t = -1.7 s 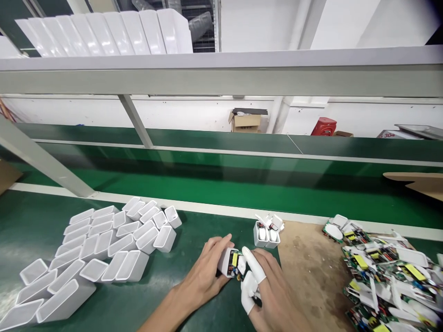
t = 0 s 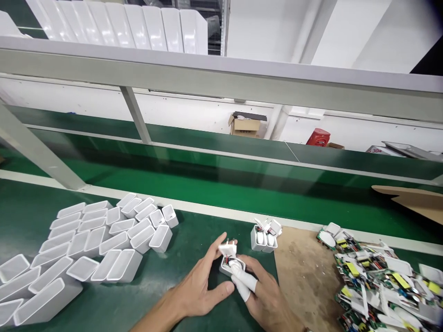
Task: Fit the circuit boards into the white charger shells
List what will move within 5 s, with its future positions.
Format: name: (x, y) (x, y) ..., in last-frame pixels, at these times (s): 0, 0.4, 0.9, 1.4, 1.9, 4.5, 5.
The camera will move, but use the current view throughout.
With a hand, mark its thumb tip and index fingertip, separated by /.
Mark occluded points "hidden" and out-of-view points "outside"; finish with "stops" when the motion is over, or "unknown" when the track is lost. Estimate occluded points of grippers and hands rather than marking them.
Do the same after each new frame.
white charger shell: (231, 267) (235, 265) (235, 265) (232, 268) (235, 277) (250, 239) (250, 239)
white charger shell: (161, 239) (161, 239) (161, 239) (161, 239) (161, 239) hidden (212, 254)
circuit board with plug cap: hidden hidden hidden hidden hidden (423, 263) (237, 280)
left hand: (232, 286)/(225, 233) (235, 291)/(221, 231) (226, 268)/(223, 235) (226, 270)/(223, 234) (241, 296)/(229, 250) unknown
right hand: (247, 279)/(232, 267) (248, 279)/(234, 264) (244, 277)/(234, 262) (240, 281)/(239, 257) (241, 267)/(231, 263) (435, 275)/(394, 237) (240, 310)/(235, 270)

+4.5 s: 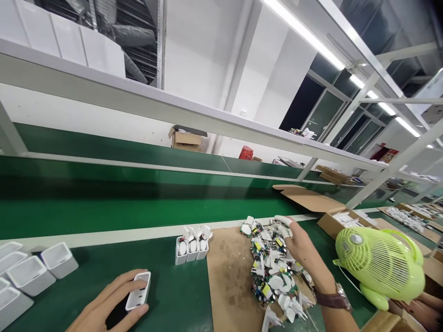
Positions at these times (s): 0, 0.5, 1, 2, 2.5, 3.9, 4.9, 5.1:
white charger shell: hidden (131, 294) (138, 302) (145, 306) (144, 308) (145, 309) (161, 294) (156, 299)
circuit board with plug cap: (282, 231) (162, 309) (159, 311) (161, 295) (155, 300) (157, 299) (155, 291) (155, 290)
right hand: (287, 236)/(272, 219) outside/(160, 298) (180, 310)/(162, 287) (180, 301)/(170, 277) (175, 307)/(161, 284) (173, 306)/(161, 287) (172, 304)/(158, 289) (172, 306)/(153, 300)

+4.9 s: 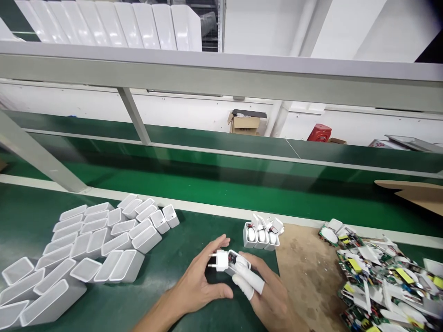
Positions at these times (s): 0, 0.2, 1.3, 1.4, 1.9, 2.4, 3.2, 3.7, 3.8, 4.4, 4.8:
white charger shell: (237, 265) (233, 266) (229, 269) (230, 279) (221, 260) (242, 231) hidden hidden hidden hidden hidden
circuit board with plug cap: (233, 262) (232, 260) (231, 245) (231, 246) (231, 251) hidden hidden hidden hidden hidden hidden
row of assembled white chargers: (265, 236) (265, 236) (265, 236) (265, 236) (265, 236) (264, 235) (247, 210) (246, 177) (167, 178) stops
white charger shell: (171, 216) (171, 216) (171, 216) (171, 216) (171, 216) (171, 216) (171, 216) (171, 216) (171, 216) (202, 219) (232, 249)
left hand: (231, 298)/(225, 236) (233, 287)/(225, 237) (234, 290)/(222, 236) (234, 286)/(224, 242) (223, 264)/(219, 234) (246, 242)/(237, 212) (236, 214)/(216, 187) (238, 188)/(214, 170) (231, 194)/(213, 175) (203, 226)/(203, 229) (232, 259)/(232, 262)
right hand: (248, 280)/(236, 262) (247, 280)/(231, 268) (237, 272)/(230, 258) (238, 268)/(227, 264) (248, 272)/(239, 259) (279, 250)/(283, 228) (250, 262)/(253, 238) unknown

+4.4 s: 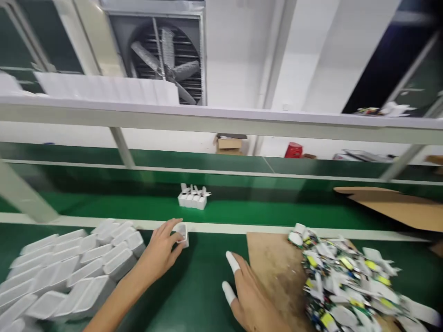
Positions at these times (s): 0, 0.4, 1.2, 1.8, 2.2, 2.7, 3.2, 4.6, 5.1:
white charger shell: (181, 234) (207, 261) (201, 265) (202, 264) (199, 261) (200, 262) (191, 258) (199, 268) (201, 269)
circuit board with plug cap: hidden (297, 239) (241, 277) (240, 276) (232, 283) (213, 283) (211, 282) (205, 268) (207, 267)
circuit board with plug cap: hidden hidden (251, 258) (250, 259) (245, 254) (270, 258) (277, 264) stops
left hand: (182, 241)/(182, 245) (207, 271)/(207, 275) (201, 276)/(201, 279) (201, 276)/(203, 279) (199, 271)/(202, 254) (200, 270)/(204, 247) (191, 268)/(196, 241) (199, 279)/(205, 250) (200, 280)/(206, 251)
right hand: (235, 280)/(229, 251) (285, 237)/(285, 228) (242, 290)/(234, 284) (241, 285)/(231, 273) (226, 274)/(227, 260) (260, 268)/(255, 251) (219, 295)/(211, 263) (218, 278)/(211, 261) (218, 277)/(212, 259)

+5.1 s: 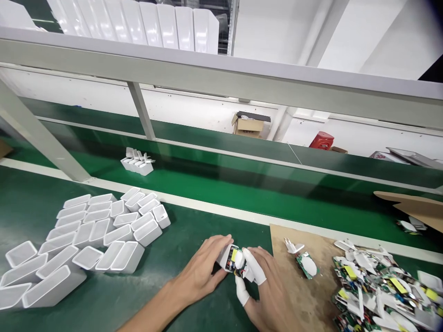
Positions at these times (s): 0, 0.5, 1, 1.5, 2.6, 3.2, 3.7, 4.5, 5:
white charger shell: (226, 256) (227, 256) (227, 256) (228, 257) (233, 262) (232, 253) (232, 258) (234, 259) (232, 255)
circuit board with plug cap: (238, 260) (239, 259) (240, 258) (239, 257) (237, 261) (230, 248) (232, 255) (231, 254) hidden
left hand: (223, 265)/(232, 239) (224, 266)/(234, 240) (224, 264)/(233, 239) (226, 264)/(234, 238) (228, 270)/(236, 242) (224, 251)/(227, 230) (236, 281)/(224, 229) (225, 257)/(229, 253) (236, 273)/(229, 236)
right hand: (248, 271)/(244, 252) (250, 269)/(246, 250) (249, 270)/(246, 249) (250, 269)/(245, 250) (240, 276)/(244, 248) (238, 266)/(228, 252) (244, 266)/(230, 260) (242, 269)/(229, 254) (243, 257)/(234, 249)

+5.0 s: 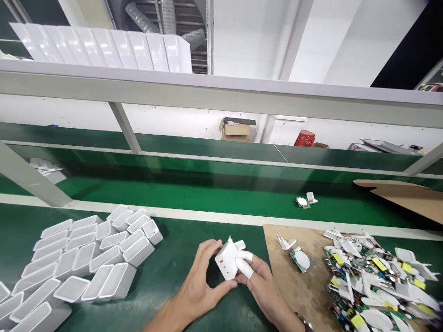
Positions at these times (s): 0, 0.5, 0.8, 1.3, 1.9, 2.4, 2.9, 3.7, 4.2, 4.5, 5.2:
white charger shell: (228, 262) (229, 253) (244, 236) (252, 236) stops
circuit board with plug cap: (300, 259) (300, 259) (294, 251) (271, 275) (246, 276) (243, 271) (243, 271) (238, 270) (244, 254) (248, 249) (233, 265)
white charger shell: (119, 280) (119, 280) (119, 280) (119, 280) (192, 269) (213, 257) (212, 255) (217, 261) (223, 268) (234, 282) (220, 263)
circuit board with plug cap: (305, 201) (305, 201) (305, 201) (305, 201) (305, 201) (258, 198) (291, 230) (309, 259) stops
left hand: (232, 279)/(222, 243) (228, 263)/(227, 236) (247, 247)/(243, 217) (203, 255)/(203, 232) (193, 268)/(192, 280) (221, 272)/(219, 255) (215, 266)/(217, 249) (218, 280)/(216, 238) (224, 289)/(218, 235) (238, 328)/(241, 261) (222, 268)/(227, 246)
right hand: (237, 261)/(229, 255) (247, 262)/(239, 250) (286, 245)/(285, 236) (269, 277)/(262, 269) (250, 290)/(250, 272) (264, 209)/(262, 201) (299, 237)/(290, 226) (254, 281)/(240, 256) (257, 266)/(253, 242) (259, 262)/(258, 238) (248, 279)/(240, 253)

